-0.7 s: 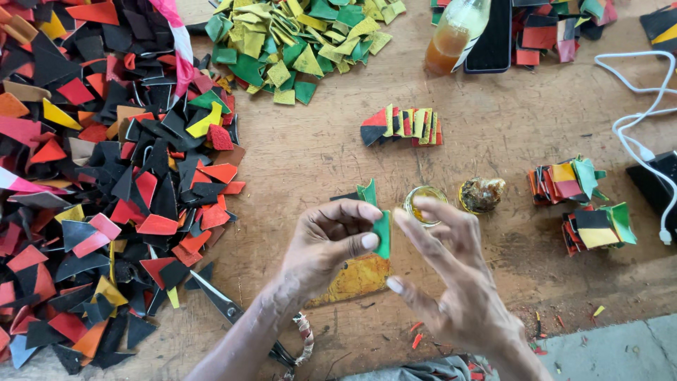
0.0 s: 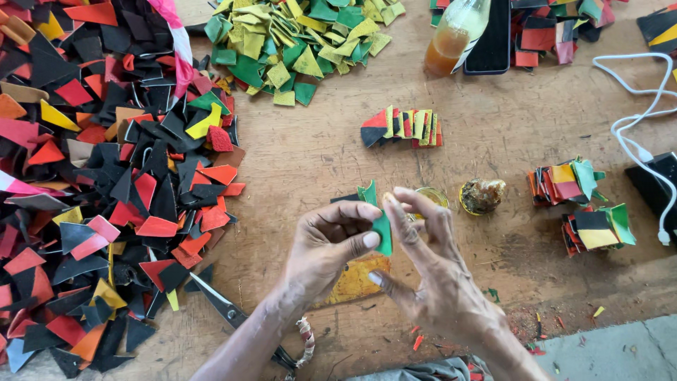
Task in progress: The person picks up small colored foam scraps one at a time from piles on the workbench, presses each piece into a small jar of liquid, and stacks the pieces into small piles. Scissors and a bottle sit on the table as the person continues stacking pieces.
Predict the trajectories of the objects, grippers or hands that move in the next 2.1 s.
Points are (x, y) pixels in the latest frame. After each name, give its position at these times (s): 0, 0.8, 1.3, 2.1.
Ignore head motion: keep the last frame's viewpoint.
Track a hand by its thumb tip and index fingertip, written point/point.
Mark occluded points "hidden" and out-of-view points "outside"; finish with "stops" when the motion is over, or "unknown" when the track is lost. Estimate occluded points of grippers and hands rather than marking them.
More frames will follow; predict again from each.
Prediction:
green and yellow foam piece: (383, 233) (376, 124) stops
left hand: (373, 236)/(374, 215) (369, 134)/(375, 127) (364, 145)/(374, 133) (348, 218)/(343, 200)
right hand: (376, 282)/(388, 199) (437, 275)/(441, 233) (449, 266)/(454, 218) (440, 242)/(441, 209)

